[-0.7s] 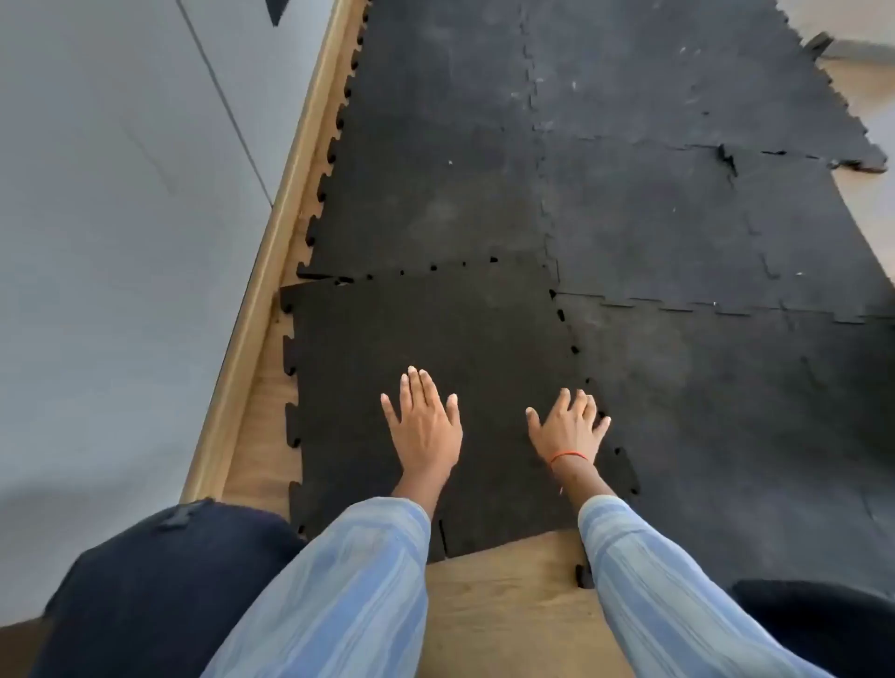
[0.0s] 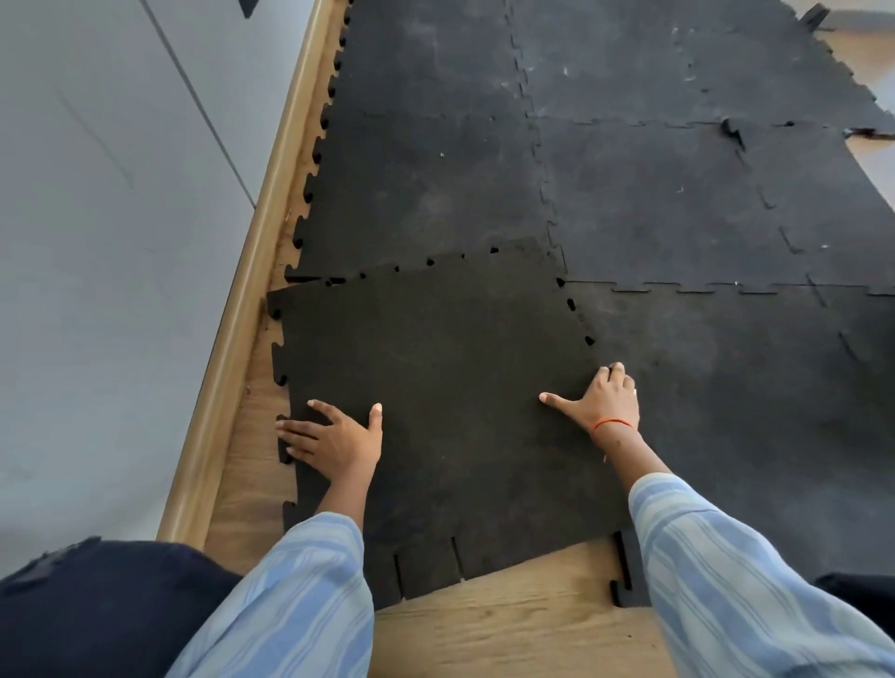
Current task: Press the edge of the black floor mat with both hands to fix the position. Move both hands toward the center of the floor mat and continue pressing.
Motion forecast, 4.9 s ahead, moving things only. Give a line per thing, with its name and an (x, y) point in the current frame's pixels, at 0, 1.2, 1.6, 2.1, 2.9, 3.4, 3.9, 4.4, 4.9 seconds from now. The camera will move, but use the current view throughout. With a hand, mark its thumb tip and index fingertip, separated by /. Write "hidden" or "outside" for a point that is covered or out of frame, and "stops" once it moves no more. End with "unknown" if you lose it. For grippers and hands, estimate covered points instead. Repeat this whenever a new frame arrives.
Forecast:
black interlocking floor mat tile: (441, 398) (437, 421) (431, 420) (428, 421) (425, 417) stops
left hand: (378, 407)/(309, 402) (361, 389)/(288, 379) (351, 391)/(281, 382) (351, 402)/(277, 389) (435, 419)/(367, 391) (439, 416)/(367, 394) (459, 423)/(399, 393) stops
right hand: (540, 396)/(605, 372) (533, 426)/(602, 437) (528, 431)/(592, 437) (535, 428)/(592, 433) (527, 452)/(603, 434) (521, 467)/(600, 434) (526, 482)/(594, 452) (545, 498)/(598, 467) (577, 497)/(622, 475)

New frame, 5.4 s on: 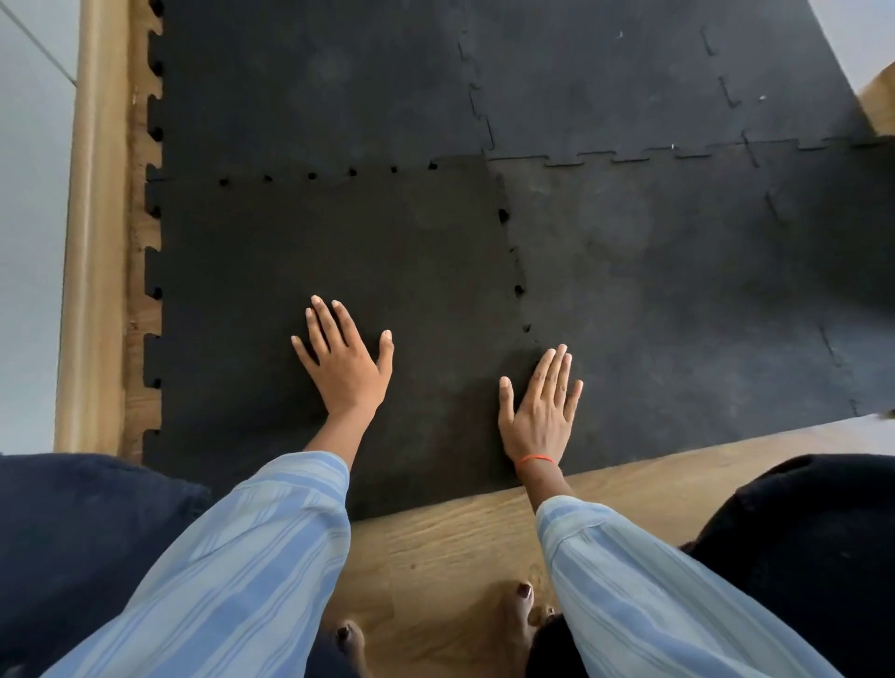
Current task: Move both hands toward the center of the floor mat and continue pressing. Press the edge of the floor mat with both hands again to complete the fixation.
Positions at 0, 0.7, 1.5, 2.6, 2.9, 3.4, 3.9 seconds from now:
black interlocking floor mat tile: (340, 322) (341, 327) (356, 342) (358, 335) (362, 330) (358, 326) (353, 335)
left hand: (382, 335)/(333, 310) (384, 319)/(340, 289) (349, 276)/(324, 246) (328, 245)/(301, 211) (321, 215)/(297, 177) (287, 206)/(225, 178) (335, 257)/(281, 223)
right hand: (502, 380)/(549, 352) (464, 293)/(506, 255) (452, 216)/(492, 181) (358, 216)/(362, 180) (368, 215)/(376, 180) (424, 198)/(445, 164) (463, 224)/(481, 193)

